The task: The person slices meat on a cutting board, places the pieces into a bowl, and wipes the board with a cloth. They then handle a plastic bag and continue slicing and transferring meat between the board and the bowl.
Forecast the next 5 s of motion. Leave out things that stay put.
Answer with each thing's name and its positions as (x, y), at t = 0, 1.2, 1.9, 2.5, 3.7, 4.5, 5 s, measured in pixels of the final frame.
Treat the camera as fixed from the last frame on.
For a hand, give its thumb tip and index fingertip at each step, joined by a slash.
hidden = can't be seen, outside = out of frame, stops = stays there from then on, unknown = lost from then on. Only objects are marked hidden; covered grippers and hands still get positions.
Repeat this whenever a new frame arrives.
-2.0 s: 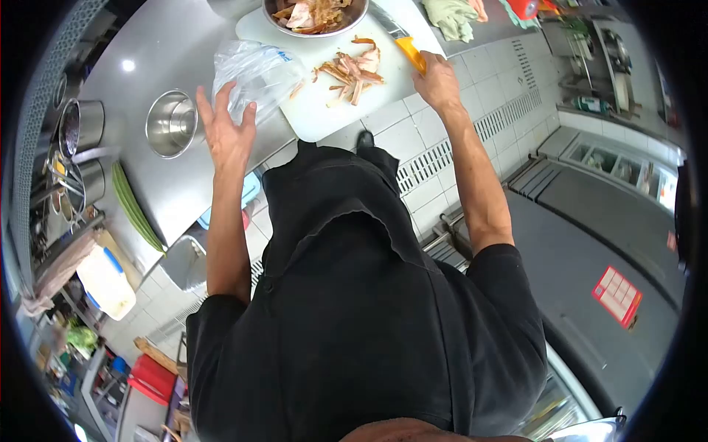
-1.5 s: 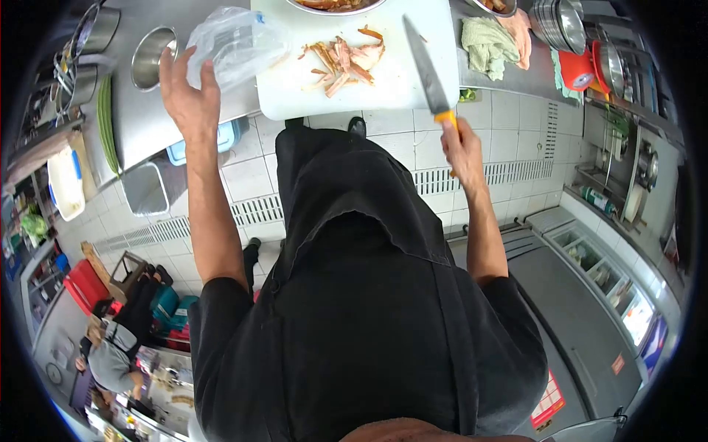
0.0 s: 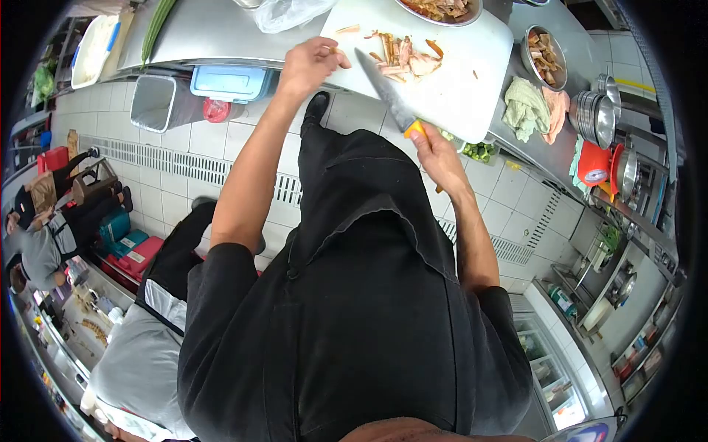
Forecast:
yellow-handled kitchen knife: (400, 110) (361, 82) (461, 114) (410, 110) (334, 25) (473, 162) (425, 96)
bunch of sliced meat strips: (400, 59) (400, 59) (395, 54) (408, 48) outside stops
meat piece with a strip of brown skin: hidden hidden hidden hidden (442, 40) (465, 62) (406, 64)
left hand: (342, 58)/(336, 45) (331, 58)/(333, 56) (406, 87)/(392, 26) (420, 58)/(416, 38) outside (444, 65)/(450, 58) (385, 62)/(384, 53)
right hand: (414, 132)/(416, 133) (377, 110)/(382, 107) (465, 134)/(467, 145) (413, 105)/(408, 118) (334, 22)/(334, 33) (473, 178)/(464, 186) (435, 106)/(433, 120)

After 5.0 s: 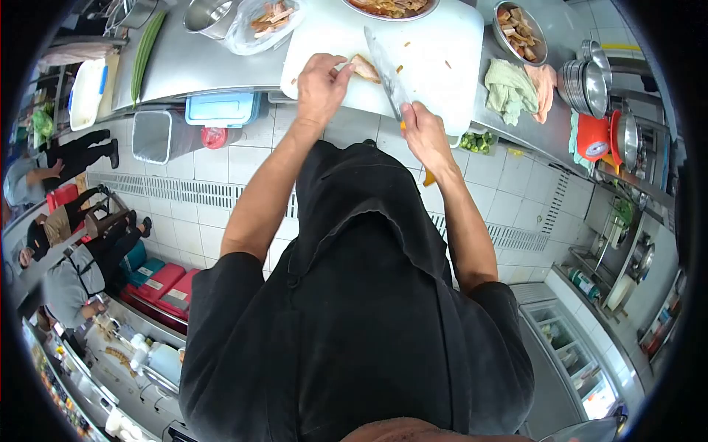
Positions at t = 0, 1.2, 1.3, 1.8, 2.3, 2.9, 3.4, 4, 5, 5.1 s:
yellow-handled kitchen knife: (396, 96) (413, 105) (421, 102) (354, 85) (392, 87) (405, 94) (367, 86) (361, 78) (393, 87) (410, 104)
meat piece with a strip of brown skin: (363, 69) (347, 75) (316, 70) hidden hidden (333, 69) (328, 69) (331, 69) stops
left hand: (349, 70)/(347, 62) (349, 60)/(345, 59) (334, 50)/(325, 54) (257, 47)/(244, 44) (321, 51)/(309, 33) (332, 64)/(331, 54) (325, 62)/(328, 53) (325, 63)/(328, 55) (325, 68)/(323, 57) (328, 61)/(326, 42)
right hand: (407, 104)/(409, 119) (421, 117)/(417, 127) (426, 110)/(425, 120) (364, 91)/(376, 96) (403, 98)/(413, 108) (418, 117)/(420, 117) (385, 108)/(388, 107) (377, 98)/(381, 95) (402, 99)/(412, 109) (418, 109)/(422, 124)

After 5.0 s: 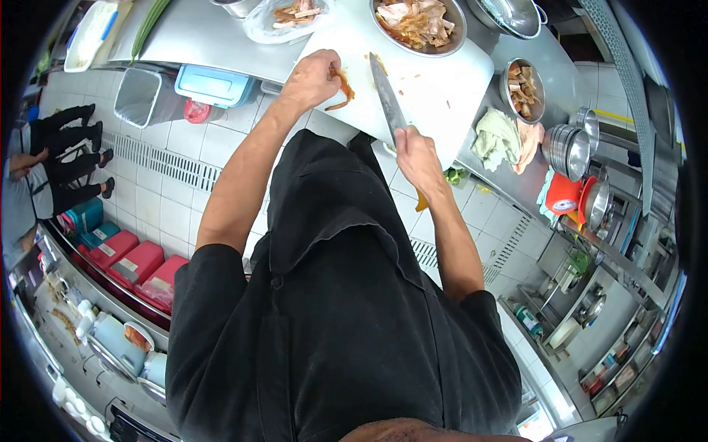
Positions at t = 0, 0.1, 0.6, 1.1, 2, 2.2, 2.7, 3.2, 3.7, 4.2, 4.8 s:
yellow-handled kitchen knife: (395, 116) (405, 136) (432, 159) (433, 159) (383, 130) (370, 128) (426, 162) (471, 161) (538, 189) (516, 157) (505, 175)
meat piece with a strip of brown skin: (343, 88) (346, 90) (346, 91) (346, 91) (351, 83) (351, 83) (357, 78) (448, 96) hidden hidden hidden
left hand: (335, 79)/(336, 68) (340, 74)/(344, 55) (372, 67)/(380, 64) (299, 15)/(306, 1) (335, 105)/(330, 93) (333, 102)/(330, 93) (342, 73)/(338, 50) (454, 109)/(459, 87) (515, 63)/(523, 55) (384, 24)/(381, 14) (392, 32)/(392, 18)
right hand: (400, 130)/(406, 140) (412, 142)/(411, 156) (433, 169)/(427, 180) (436, 167)/(428, 179) (390, 159)/(395, 155) (377, 154)/(389, 161) (432, 185)/(416, 198) (480, 179)/(466, 193) (539, 202)/(523, 206) (519, 179)/(505, 185) (508, 198)/(493, 204)

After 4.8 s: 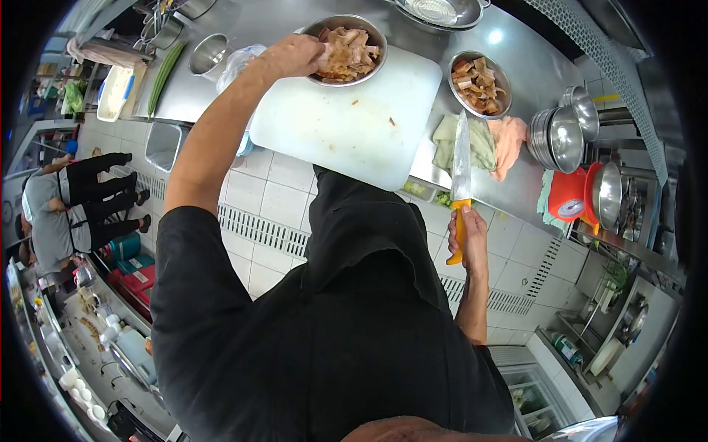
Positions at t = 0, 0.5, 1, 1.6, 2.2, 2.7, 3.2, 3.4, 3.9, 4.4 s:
yellow-handled kitchen knife: (461, 180) (466, 181) (468, 187) (465, 183) (421, 153) (393, 139) (418, 156) (426, 163) (430, 167) (436, 168)
left hand: (311, 70)/(312, 58) (320, 67)/(315, 51) (319, 53)/(317, 49) (326, 61)/(325, 52) (331, 44)/(328, 40) (325, 32)/(325, 40) (332, 28)/(326, 37) (326, 55)/(311, 52) (320, 70)/(324, 60) (350, 75)/(349, 64)
right hand: (467, 204)/(454, 215) (471, 205)/(457, 216) (473, 211)/(458, 221) (470, 208)/(457, 219) (430, 178)/(425, 192) (404, 162)/(400, 175) (427, 178)/(418, 191) (434, 185)/(423, 196) (438, 191)/(428, 202) (442, 192)/(431, 203)

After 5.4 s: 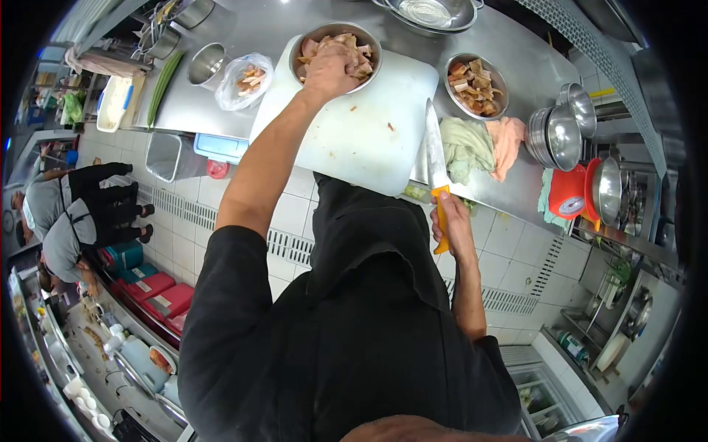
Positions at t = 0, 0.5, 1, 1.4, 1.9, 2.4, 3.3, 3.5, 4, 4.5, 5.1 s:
yellow-handled kitchen knife: (437, 169) (441, 172) (440, 170) (438, 169) (431, 171) (427, 169) (408, 183) (394, 179) (375, 176) (371, 180) (369, 168)
pale pink slab of cooked meat: hidden (342, 63) (338, 61) (337, 61) (343, 73) (348, 100) (341, 135) stops
left hand: (353, 76)/(346, 68) (329, 73)/(323, 58) (322, 73)/(314, 51) (322, 74)/(308, 46) (332, 87)/(317, 61) (337, 113)/(328, 97) (339, 139)/(337, 154) (328, 143)/(325, 143) (337, 151)/(338, 144) (334, 152)/(336, 147) (330, 150)/(329, 142)

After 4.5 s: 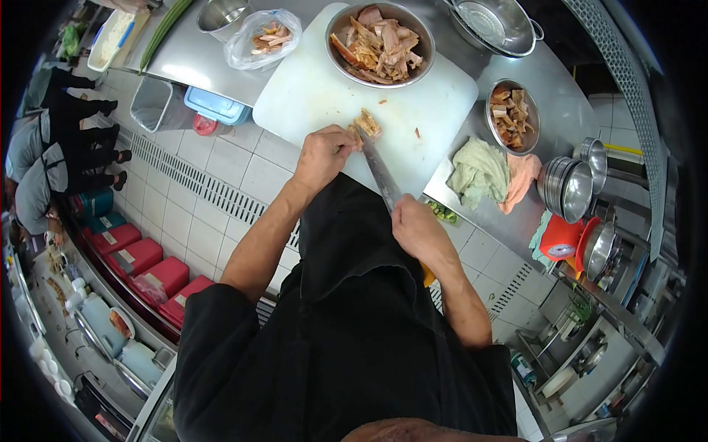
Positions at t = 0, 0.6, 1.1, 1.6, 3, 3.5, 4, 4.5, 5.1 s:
yellow-handled kitchen knife: (388, 190) (391, 178) (414, 174) (406, 175) (408, 179) (387, 177) (383, 164) (374, 181) (398, 174)
pale pink slab of cooked meat: (363, 128) (363, 126) (365, 126) (363, 130) (361, 131) (363, 129) (357, 127) (345, 138) (350, 135)
left hand: (352, 147)/(355, 141) (347, 143)/(349, 134) (359, 135)/(365, 130) (358, 134)/(361, 133) (354, 142)/(362, 128) (356, 133)/(362, 127) (354, 132)/(357, 123) (338, 137)/(347, 132) (346, 143)/(346, 122)
right hand: (396, 208)/(402, 213) (402, 206)/(408, 207) (428, 197)/(436, 202) (413, 182)/(417, 198) (414, 202)/(419, 207) (392, 205)/(400, 203) (395, 192)/(398, 192) (384, 208)/(391, 209) (406, 199)/(412, 203)

